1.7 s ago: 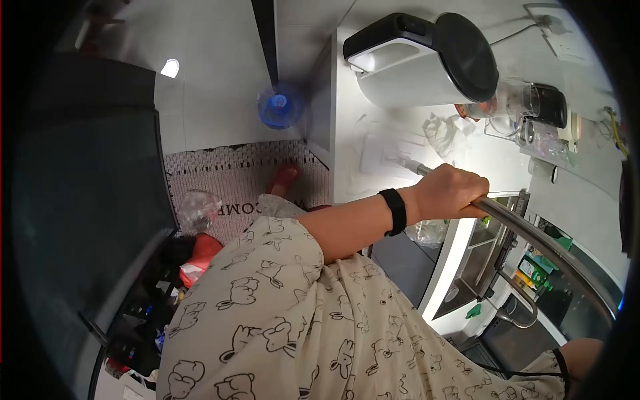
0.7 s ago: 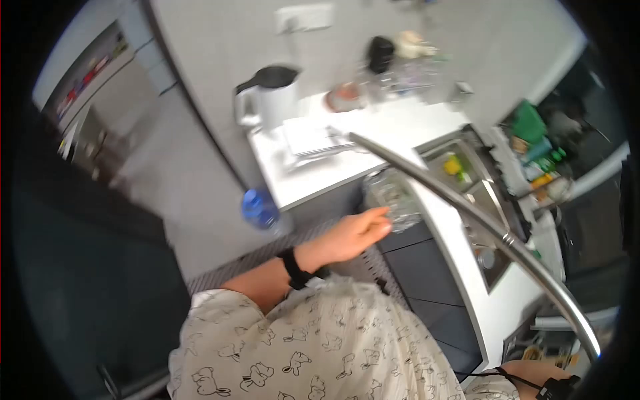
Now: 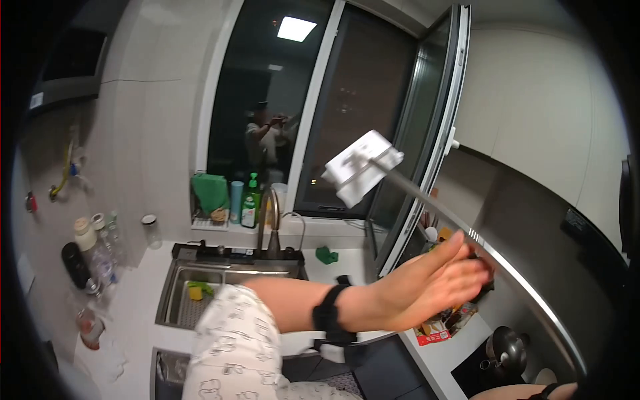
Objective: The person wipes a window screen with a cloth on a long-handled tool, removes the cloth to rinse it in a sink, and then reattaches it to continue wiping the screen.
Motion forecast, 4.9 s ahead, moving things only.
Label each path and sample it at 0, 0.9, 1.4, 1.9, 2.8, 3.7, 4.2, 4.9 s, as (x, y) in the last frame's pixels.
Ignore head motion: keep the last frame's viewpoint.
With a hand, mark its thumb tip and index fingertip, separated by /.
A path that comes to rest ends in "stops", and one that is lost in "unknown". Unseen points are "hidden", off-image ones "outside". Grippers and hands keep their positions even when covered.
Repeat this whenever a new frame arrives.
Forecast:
long-handled flat mop with white cloth: (455, 220) (399, 154) (380, 119) (386, 96) (423, 101) (425, 130) (401, 190) (387, 131)
left hand: (452, 232)/(474, 252) (427, 149)/(423, 152) (409, 128)/(400, 132) (409, 105)/(401, 98) (453, 157)/(437, 129) (447, 182)/(426, 146) (385, 302)/(386, 258) (403, 153)/(392, 137)

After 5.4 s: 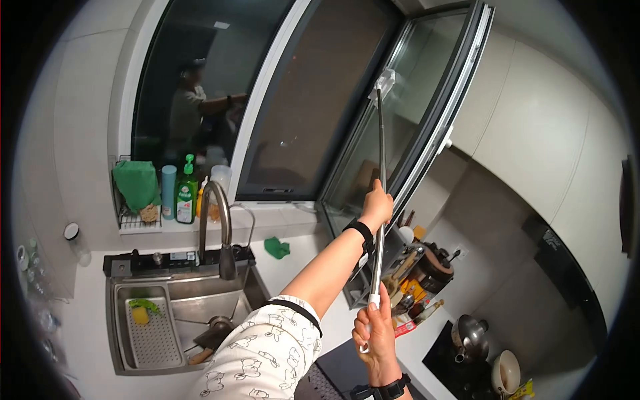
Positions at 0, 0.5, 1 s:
long-handled flat mop with white cloth: (383, 180) (344, 250) (321, 283)
left hand: (388, 195)/(376, 181) (348, 271)/(337, 257) (325, 304)/(316, 294)
right hand: (372, 305)/(379, 287) (336, 364)/(345, 350) (314, 383)/(322, 370)

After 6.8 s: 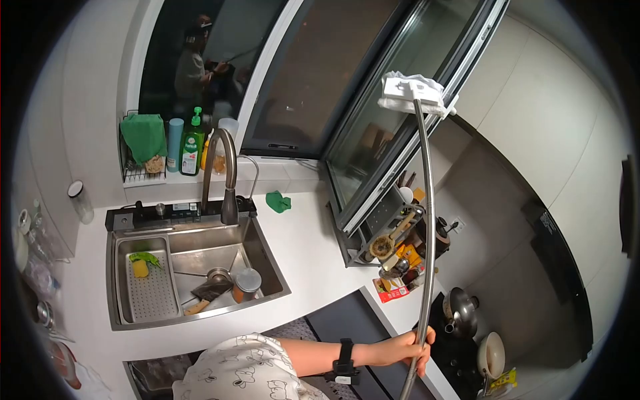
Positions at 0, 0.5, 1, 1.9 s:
long-handled flat mop with white cloth: hidden (423, 226) (379, 266) (340, 255)

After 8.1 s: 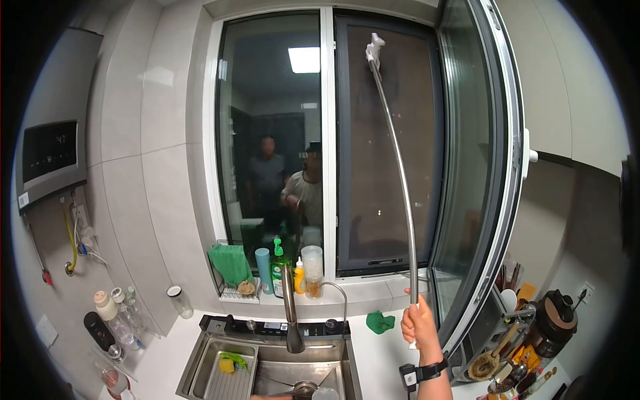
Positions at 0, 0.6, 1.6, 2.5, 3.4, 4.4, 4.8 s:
long-handled flat mop with white cloth: (404, 185) (405, 206) (392, 211) (380, 226) (391, 331) (439, 157) (457, 150)
left hand: outside/(287, 394) (394, 301)/(370, 254) (399, 244)/(386, 231) (386, 254)/(375, 239) (407, 373)/(391, 362) outside unknown
right hand: (417, 301)/(407, 291) (411, 301)/(397, 317) (398, 324)/(389, 339) (381, 332)/(371, 347) outside (438, 221)/(426, 225) (454, 220)/(446, 232)

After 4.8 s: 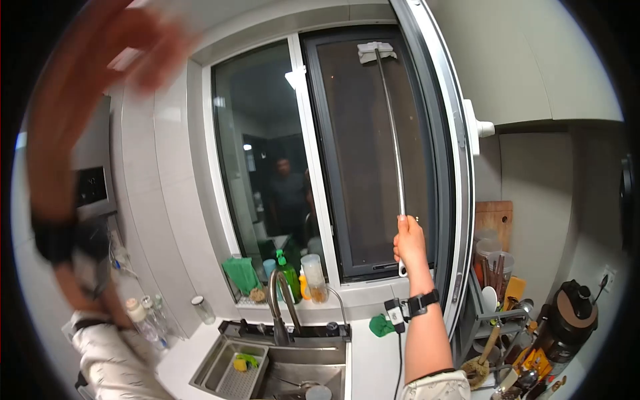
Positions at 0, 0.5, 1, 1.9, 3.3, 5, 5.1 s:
long-handled flat mop with white cloth: (395, 145) (388, 163) (392, 207) (400, 342) (411, 289) (373, 390) (375, 389)
left hand: (116, 28)/(178, 13) (399, 180)/(385, 169) (399, 248)/(392, 243) (402, 390)/(394, 389) (411, 343)/(404, 342) (398, 371)/(392, 377) (401, 372)/(394, 378)
right hand: (403, 216)/(398, 229) (394, 235)/(393, 247) (391, 301)/(391, 309) outside outside unknown

